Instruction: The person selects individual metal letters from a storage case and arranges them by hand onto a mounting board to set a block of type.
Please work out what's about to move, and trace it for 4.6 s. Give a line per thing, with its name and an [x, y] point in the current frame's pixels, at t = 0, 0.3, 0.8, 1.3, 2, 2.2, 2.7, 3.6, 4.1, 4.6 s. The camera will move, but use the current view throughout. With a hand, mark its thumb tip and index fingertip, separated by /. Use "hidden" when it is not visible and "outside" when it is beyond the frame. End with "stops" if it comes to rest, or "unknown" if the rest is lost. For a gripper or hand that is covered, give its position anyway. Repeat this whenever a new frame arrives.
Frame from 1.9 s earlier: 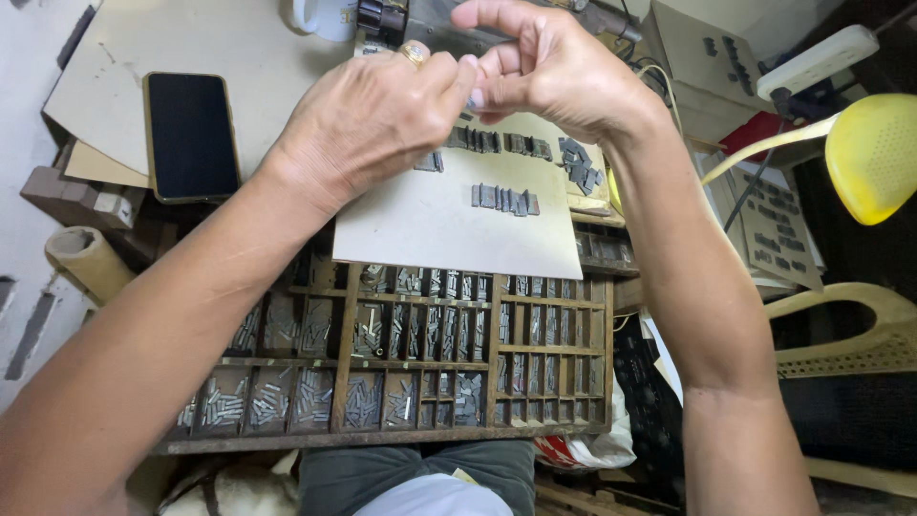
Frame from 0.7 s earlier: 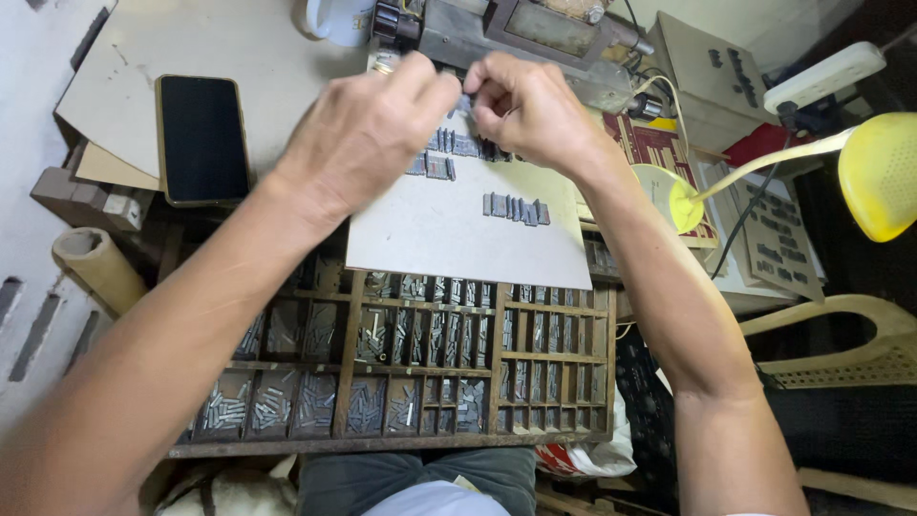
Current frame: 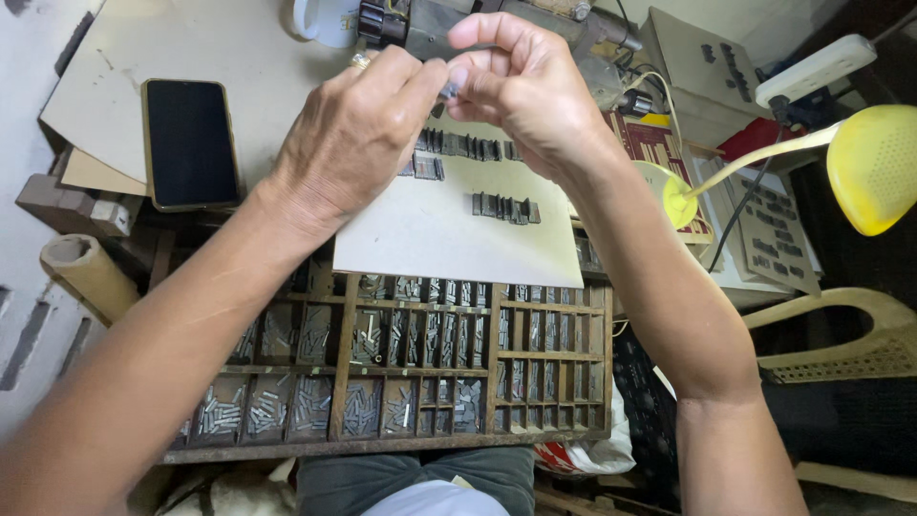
small bunch of metal type pieces: [447, 90] [434, 72] [344, 142] [381, 351] [483, 415] [491, 423] [483, 404] [487, 411] [484, 413] [462, 394]
left hand: [423, 68]/[425, 86] [388, 48]/[411, 59] [352, 142]/[347, 125] [384, 332]/[406, 313] [480, 419]/[494, 407] [489, 423]/[502, 413] [492, 408]/[498, 401] [493, 413]/[496, 406] [483, 413]/[490, 409] [467, 394]/[476, 384]
right hand: [447, 75]/[453, 44] [471, 74]/[462, 32] [484, 106]/[469, 106] unknown

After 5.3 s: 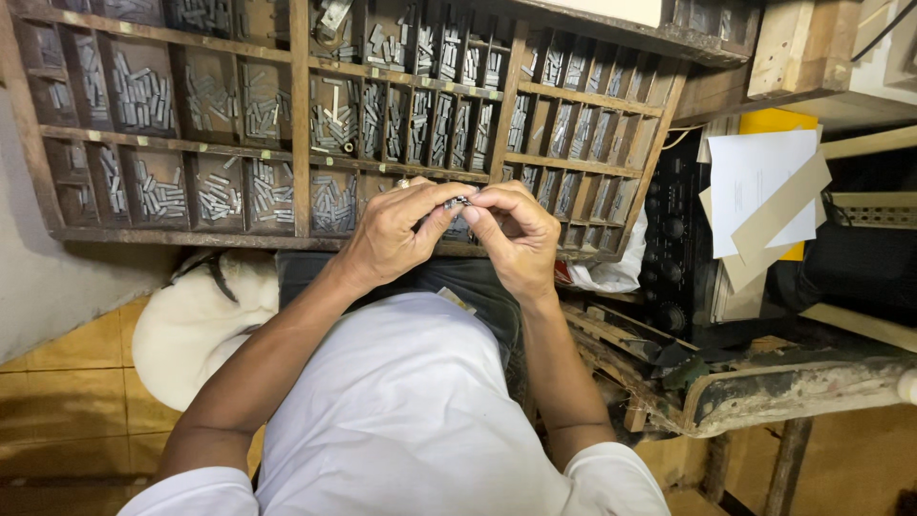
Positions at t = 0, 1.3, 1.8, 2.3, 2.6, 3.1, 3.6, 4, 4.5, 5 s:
small bunch of metal type pieces: [456, 204] [445, 191] [457, 184] [463, 199] [462, 206] [466, 215] [446, 198] [454, 202] [449, 202] [461, 211]
left hand: [456, 202]/[472, 189] [454, 193]/[467, 189] [461, 181]/[480, 172] [466, 197]/[484, 185] [460, 203]/[482, 188] [473, 208]/[492, 200] [451, 200]/[467, 192] [454, 201]/[471, 190] [457, 203]/[471, 196] [468, 213]/[483, 207]
right hand: [467, 208]/[473, 200] [605, 139]/[601, 142] [531, 154]/[531, 148] [475, 203]/[482, 192] [499, 186]/[501, 183] [492, 195]/[499, 191] [549, 149]/[549, 139] [463, 206]/[467, 194] [515, 207]/[514, 204] [618, 214]/[626, 204]

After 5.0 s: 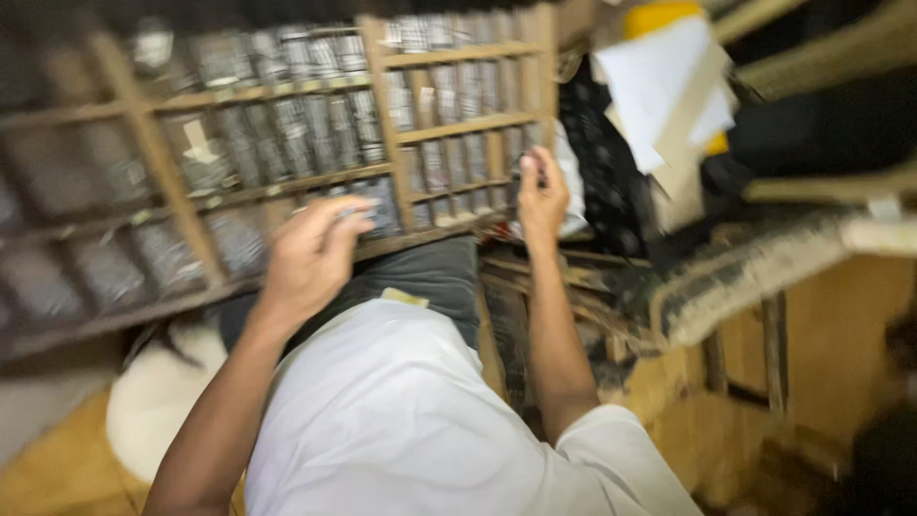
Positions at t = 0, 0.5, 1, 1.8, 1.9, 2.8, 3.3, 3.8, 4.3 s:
small bunch of metal type pieces: [348, 214] [357, 221] [333, 224] [343, 232] [355, 232] [336, 224] [343, 220] [347, 227] [350, 233]
left hand: [357, 213]/[369, 203] [351, 223]/[369, 208] [344, 226]/[357, 213] [341, 229]/[358, 209] [345, 231]/[365, 210] [350, 225]/[358, 208] [345, 221]/[355, 201] [337, 230]/[347, 214] [354, 237]/[352, 220]
right hand: [530, 162]/[534, 149] [364, 225]/[361, 209] [428, 199]/[426, 190] [368, 217]/[368, 214] [373, 214]/[373, 209] [414, 172]/[414, 163] [359, 213]/[353, 192] [349, 234]/[349, 217] [394, 218]/[394, 211]

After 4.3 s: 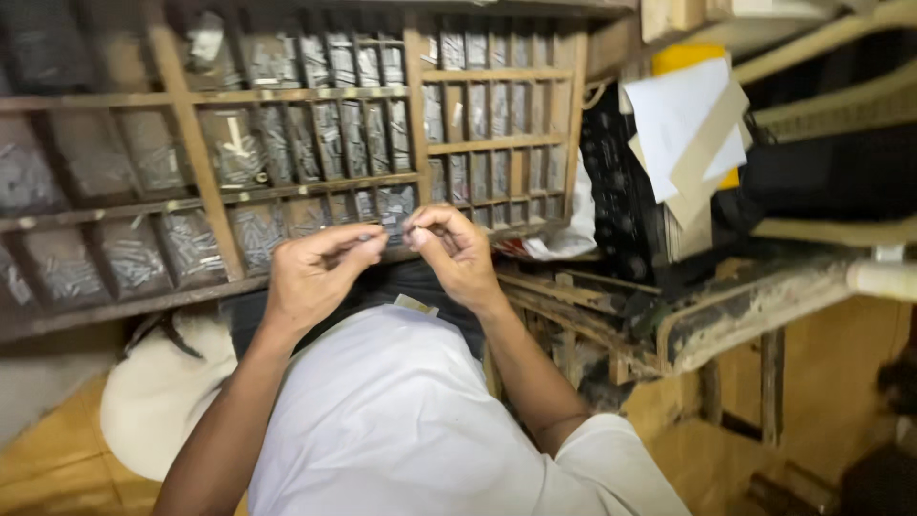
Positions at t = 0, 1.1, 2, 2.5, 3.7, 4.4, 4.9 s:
small bunch of metal type pieces: [375, 239] [341, 248] [362, 217] [363, 229] [365, 229] hidden hidden
left hand: [379, 244]/[379, 227] [348, 255]/[345, 238] [356, 219]/[363, 203] [363, 230]/[372, 217] [361, 234]/[368, 218] [315, 242]/[317, 223] [33, 290]/[21, 292]
right hand: [418, 227]/[417, 221] [510, 153]/[535, 133] [394, 190]/[390, 176] [440, 175]/[441, 173] [459, 145]/[455, 142] [333, 239]/[324, 225] [320, 269]/[306, 254]

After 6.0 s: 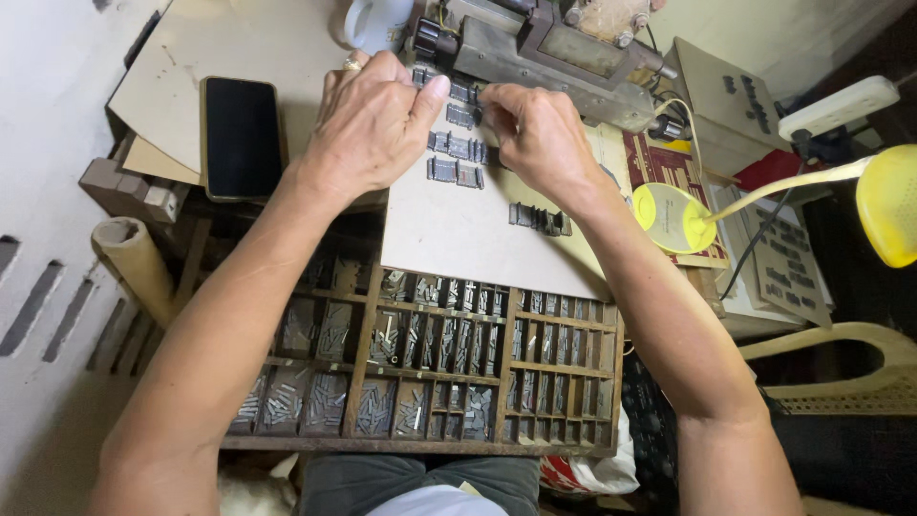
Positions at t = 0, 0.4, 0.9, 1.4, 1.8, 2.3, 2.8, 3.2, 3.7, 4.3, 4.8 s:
short row of metal type pieces: [460, 115] [460, 115] [460, 115] [460, 115] [460, 115] [460, 115] [459, 111] [458, 109] [457, 105] [473, 108] [475, 261]
left hand: [440, 83]/[395, 141] [453, 98]/[406, 140] [456, 99]/[412, 139] [454, 95]/[411, 136] [454, 90]/[409, 135] [453, 89]/[410, 134] [448, 89]/[408, 131] [441, 72]/[441, 117] [440, 76]/[437, 124] [448, 108]/[458, 64] [445, 185]/[465, 148]
right hand: [500, 115]/[478, 108] [508, 134]/[483, 132] [496, 123]/[478, 87] [469, 127]/[475, 113] [494, 121]/[483, 114] [477, 123]/[466, 107] [455, 121]/[449, 103] [441, 112]/[451, 115] [459, 124]/[462, 101] [471, 120]/[491, 102] [466, 212]/[464, 135]

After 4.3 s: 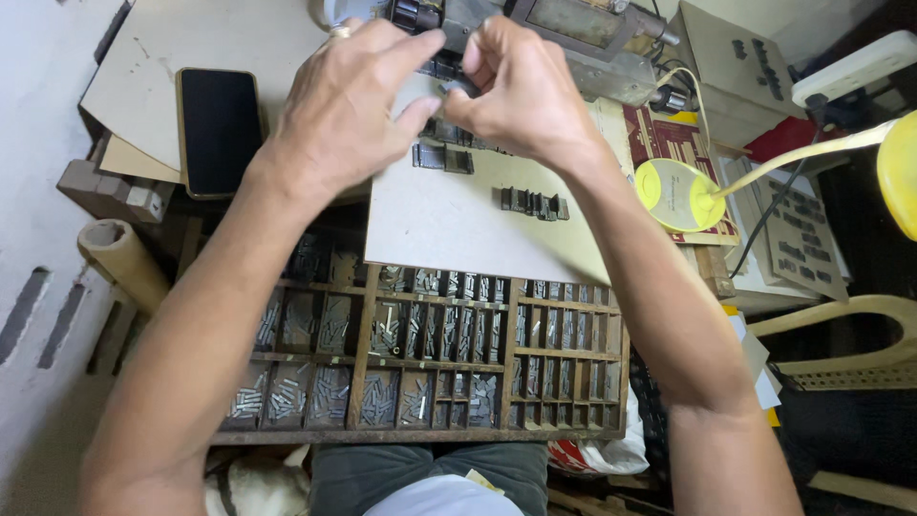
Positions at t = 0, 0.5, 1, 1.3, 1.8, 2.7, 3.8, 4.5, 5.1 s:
short row of metal type pieces: [454, 89] [466, 248] [474, 355] [478, 403] [504, 388] [441, 387] [437, 396] [503, 400] [498, 404]
left hand: [430, 89]/[438, 42] [423, 173]/[442, 133] [405, 402]/[437, 386] [465, 411]/[482, 391] [504, 385]/[516, 376] [444, 390]/[452, 378] [440, 399]/[445, 391] [502, 397]/[514, 387] [496, 406]/[507, 395]
right hand: [456, 101]/[475, 81] [445, 202]/[437, 119] [441, 410]/[434, 378] [482, 419]/[481, 390] [506, 392]/[510, 378] [523, 353]/[522, 356] [544, 355]/[547, 350] [515, 409]/[518, 395] [510, 405]/[512, 401]

